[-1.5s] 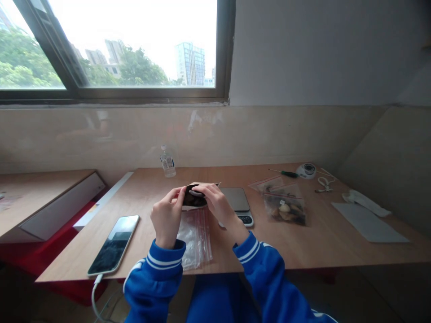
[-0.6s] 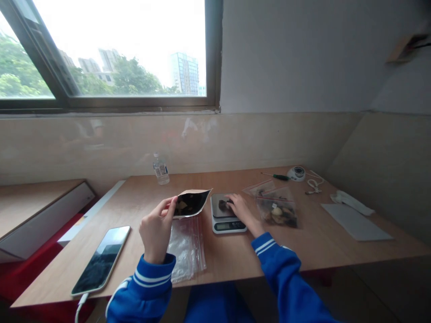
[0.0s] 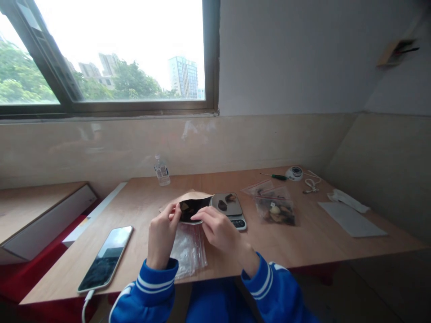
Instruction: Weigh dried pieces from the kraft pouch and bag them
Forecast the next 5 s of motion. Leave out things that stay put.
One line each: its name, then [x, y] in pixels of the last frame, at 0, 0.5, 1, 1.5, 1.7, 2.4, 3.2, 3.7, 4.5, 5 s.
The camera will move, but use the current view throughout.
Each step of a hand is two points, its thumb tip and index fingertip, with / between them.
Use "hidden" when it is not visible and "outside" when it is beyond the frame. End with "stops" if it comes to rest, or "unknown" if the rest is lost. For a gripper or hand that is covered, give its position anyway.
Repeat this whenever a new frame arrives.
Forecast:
pale dried slice: hidden hidden hidden hidden hidden [199, 222] [229, 202] stops
left hand: [180, 207]/[182, 207] [185, 223]/[187, 217] [183, 219]/[184, 215] [187, 220]/[188, 215] [189, 221]/[189, 215] [179, 212]/[179, 209] [183, 216]/[183, 213] [182, 221]/[181, 219] [179, 208]/[177, 210] [178, 199]/[175, 201]

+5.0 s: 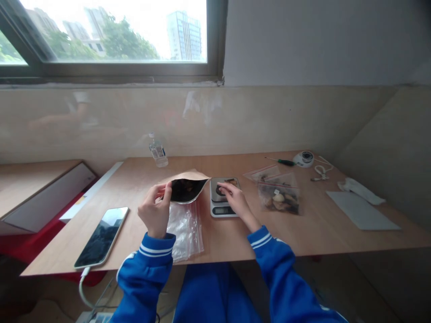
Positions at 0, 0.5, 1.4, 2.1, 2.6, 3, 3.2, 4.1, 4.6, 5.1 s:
left hand: [169, 185]/[168, 187] [170, 186]/[168, 188] [173, 191]/[171, 191] [177, 196]/[175, 197] [177, 205]/[176, 206] [175, 202]/[173, 204] [173, 202]/[171, 204] [181, 201]/[179, 203] [185, 206]/[183, 207] [185, 208]/[184, 209]
right hand: [223, 189]/[217, 185] [242, 190]/[241, 184] [221, 207]/[216, 203] [190, 213]/[179, 211] unknown

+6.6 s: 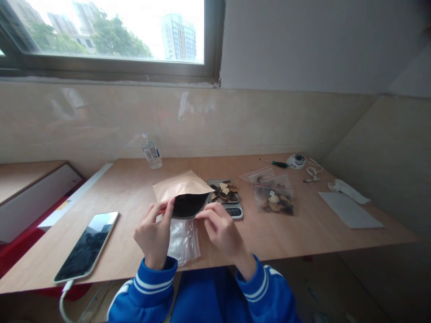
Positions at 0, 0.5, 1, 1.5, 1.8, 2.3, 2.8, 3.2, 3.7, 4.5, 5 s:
kraft paper pouch with red label: [183, 193] [185, 196] [185, 196] [174, 194] [172, 179] [172, 173] stops
clear zip bag: [183, 240] [183, 240] [183, 240] [183, 240] [183, 240] [183, 240] [175, 231] [175, 235] [202, 233] [190, 201] [187, 202]
left hand: [172, 202]/[170, 204] [178, 213]/[177, 214] [179, 213]/[177, 215] [153, 189]/[151, 191] [147, 161]/[145, 165] [185, 216]/[188, 216] [193, 228]/[191, 235] [190, 226]/[188, 234] [206, 229]/[204, 240] [190, 207]/[193, 213] [192, 206]/[195, 211]
right hand: [209, 216]/[197, 217] [175, 201]/[170, 202] [185, 216]/[180, 216] [221, 207]/[221, 208] [216, 199]/[214, 200] [252, 218]/[245, 219] [253, 217]/[246, 221] [252, 218]/[245, 222] [212, 234]/[207, 235] [226, 197]/[230, 186] [228, 194]/[229, 188]

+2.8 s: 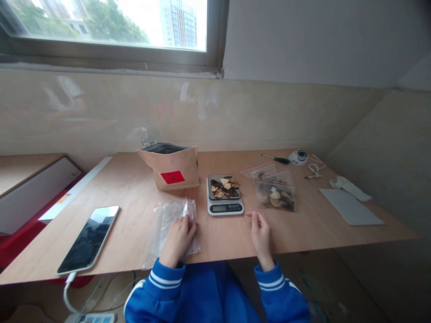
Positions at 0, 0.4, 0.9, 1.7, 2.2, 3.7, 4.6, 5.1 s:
clear zip bag: [176, 227] [176, 232] [204, 233] [191, 198] [187, 199] [190, 207] stops
left hand: [194, 223]/[192, 230] [191, 221]/[189, 229] [208, 224]/[205, 235] [191, 202]/[194, 208] [193, 201]/[196, 206] [191, 201]/[195, 204] [192, 200]/[196, 203] [191, 201]/[196, 200]
right hand: [254, 213]/[247, 217] [253, 214]/[246, 218] [214, 230]/[209, 231] [228, 193]/[231, 181] [230, 189]/[230, 184] [212, 189]/[227, 179] [235, 190]/[229, 184] [213, 184]/[209, 176]

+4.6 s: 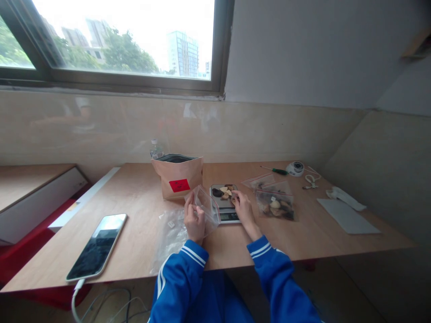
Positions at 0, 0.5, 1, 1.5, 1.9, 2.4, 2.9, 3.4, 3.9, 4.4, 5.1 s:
right hand: [237, 199]/[231, 193] [219, 191]/[214, 184] [235, 202]/[232, 196] [225, 198]/[222, 194] [222, 198]/[220, 187] [229, 197]/[224, 192] [211, 195]/[209, 193] [226, 189]/[220, 185] [229, 191]/[227, 191] [227, 192]/[227, 192] [215, 198]/[212, 193]

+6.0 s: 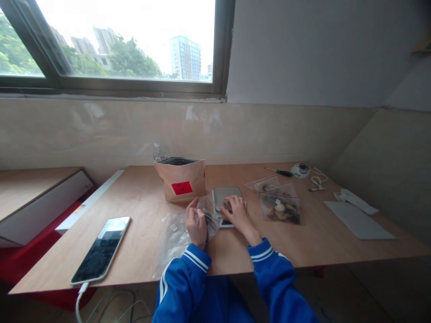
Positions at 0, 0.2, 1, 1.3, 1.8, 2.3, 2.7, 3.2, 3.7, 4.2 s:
clear zip bag: [209, 217] [209, 217] [205, 215] [206, 213] [227, 221] [230, 223] [232, 223] stops
right hand: [222, 206]/[224, 202] [223, 205]/[226, 207] [210, 219]/[220, 202] [212, 217]/[221, 201] [244, 213]/[241, 213] [251, 215]/[246, 214] [253, 214]/[250, 214] [253, 214]/[251, 213] [257, 214]/[252, 213] [258, 214]/[253, 215]

